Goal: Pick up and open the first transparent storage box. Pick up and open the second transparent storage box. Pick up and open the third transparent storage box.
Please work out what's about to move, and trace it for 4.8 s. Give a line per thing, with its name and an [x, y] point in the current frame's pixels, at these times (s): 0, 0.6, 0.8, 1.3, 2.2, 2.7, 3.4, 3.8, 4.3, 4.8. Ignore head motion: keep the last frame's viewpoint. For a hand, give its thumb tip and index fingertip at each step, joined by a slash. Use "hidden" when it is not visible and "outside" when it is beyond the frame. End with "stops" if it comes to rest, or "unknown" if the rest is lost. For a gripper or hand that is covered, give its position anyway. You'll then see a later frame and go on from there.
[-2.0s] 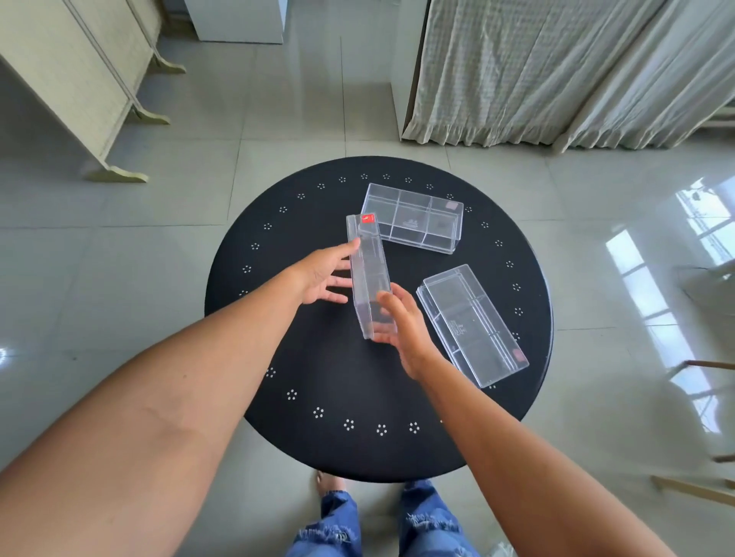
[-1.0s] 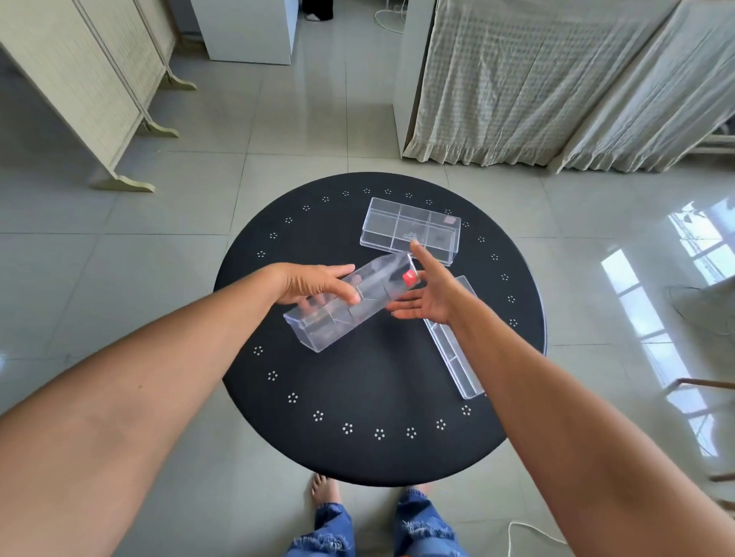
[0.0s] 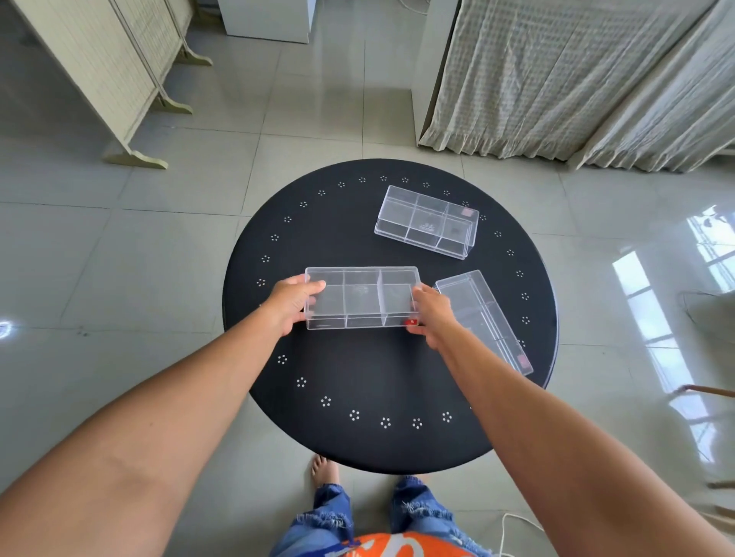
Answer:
transparent plastic storage box: [487, 324] [487, 324] [487, 324] [517, 329] [560, 280] [524, 279] [501, 284] [495, 284] stops
left hand: [326, 285]/[313, 280] [326, 290]/[309, 267] [357, 271]/[357, 246] [441, 297]/[459, 259] [489, 268]/[484, 245] [477, 278]/[455, 285] [466, 291]/[441, 282] [441, 225]/[426, 200] [387, 239]/[402, 180] [392, 216]/[397, 179]
right hand: [414, 296]/[398, 291] [424, 307]/[416, 301] [444, 315]/[445, 301] [468, 384]/[533, 345] [601, 286]/[561, 308] [550, 279]/[548, 298] [543, 291]/[538, 299] [511, 244]/[531, 225] [459, 252]/[477, 202] [459, 222]/[460, 194]

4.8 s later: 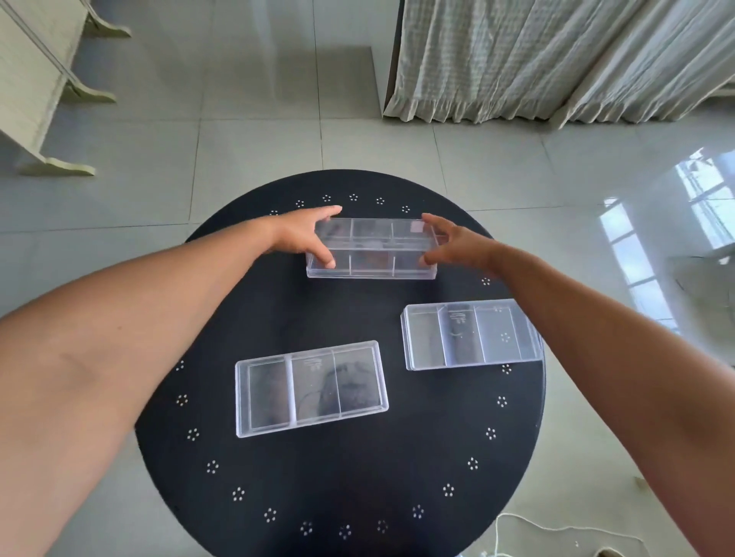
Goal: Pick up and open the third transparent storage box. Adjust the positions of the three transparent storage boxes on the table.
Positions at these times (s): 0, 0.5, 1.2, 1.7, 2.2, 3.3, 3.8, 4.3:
transparent plastic storage box: [311, 388] [311, 388] [311, 388] [311, 388] [311, 388] [265, 436] [234, 466] [230, 458]
transparent plastic storage box: [372, 248] [349, 219] [359, 237] [359, 242] stops
left hand: [333, 265]/[339, 209] [306, 178]/[313, 208] [318, 236]/[307, 242] [312, 244]/[290, 234] [285, 343]/[277, 320] [185, 473]/[201, 428] [156, 496]/[176, 451] [156, 468]/[153, 420]
right hand: [419, 264]/[419, 219] [398, 224]/[399, 217] [413, 232]/[411, 249] [423, 245]/[422, 260] [411, 322]/[395, 314] [325, 444]/[317, 422] [298, 473]/[291, 449] [328, 441]/[348, 404]

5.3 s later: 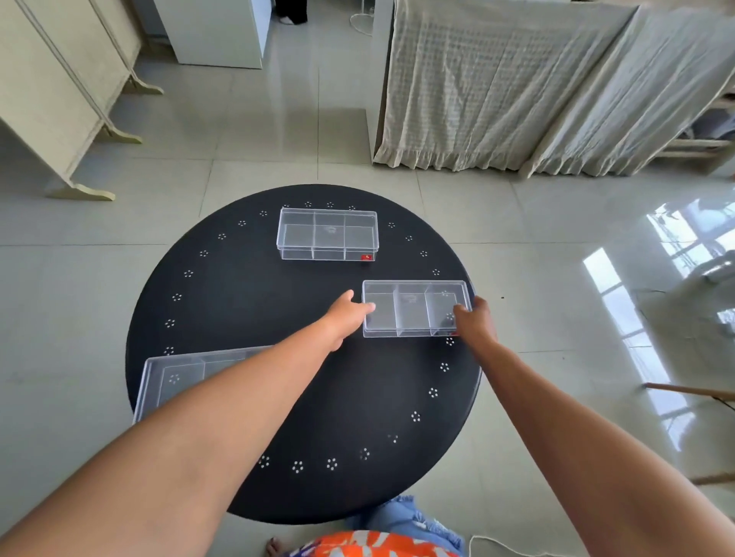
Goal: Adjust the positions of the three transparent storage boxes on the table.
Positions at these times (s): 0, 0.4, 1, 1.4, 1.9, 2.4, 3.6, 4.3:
transparent plastic storage box: [416, 308] [375, 300] [244, 307] [230, 313] [237, 318] stops
transparent plastic storage box: [327, 234] [327, 234] [327, 234] [327, 234] [327, 234] [328, 233] [221, 241] [219, 245]
left hand: [374, 306]/[352, 293] [341, 287]/[332, 287] [192, 291]/[184, 292] [169, 301]/[171, 302] [191, 255]/[207, 243] [290, 232]/[275, 220] [171, 259]/[166, 245] [167, 264]/[167, 248]
right hand: [460, 309]/[471, 301] [414, 306]/[413, 294] [281, 311]/[278, 299] [264, 315]/[263, 303] [325, 271]/[336, 259] [377, 239]/[390, 231] [264, 247]/[258, 246] [268, 253]/[264, 246]

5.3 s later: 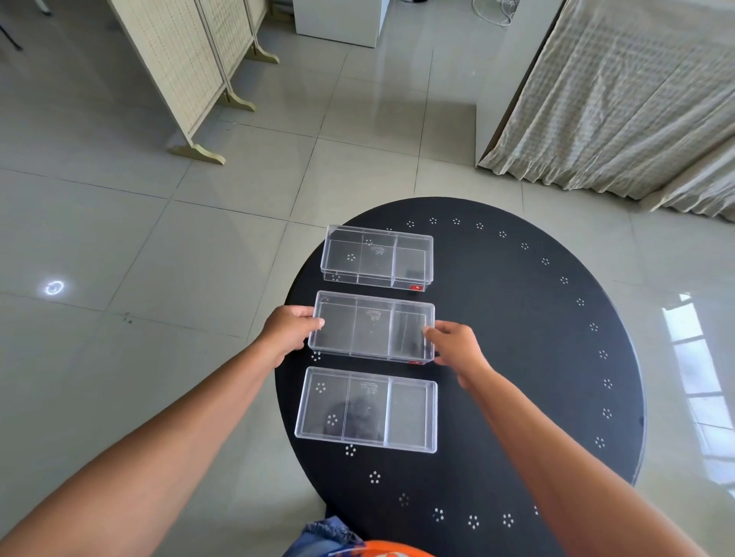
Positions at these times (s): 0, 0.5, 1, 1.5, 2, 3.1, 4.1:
transparent plastic storage box: [367, 409] [367, 409] [367, 409] [367, 409] [367, 409] [368, 407] [366, 375]
transparent plastic storage box: [372, 327] [371, 313] stops
left hand: [321, 320]/[313, 310] [320, 309]/[316, 296] [322, 307]/[316, 294] [318, 306]/[309, 294] [312, 316]/[311, 299] [316, 395]/[313, 381] [316, 357]/[312, 343]
right hand: [427, 332]/[425, 339] [427, 315]/[416, 319] [427, 314]/[416, 322] [428, 322]/[429, 329] [429, 329]/[415, 321] [418, 407]/[418, 408] [416, 373]/[411, 380]

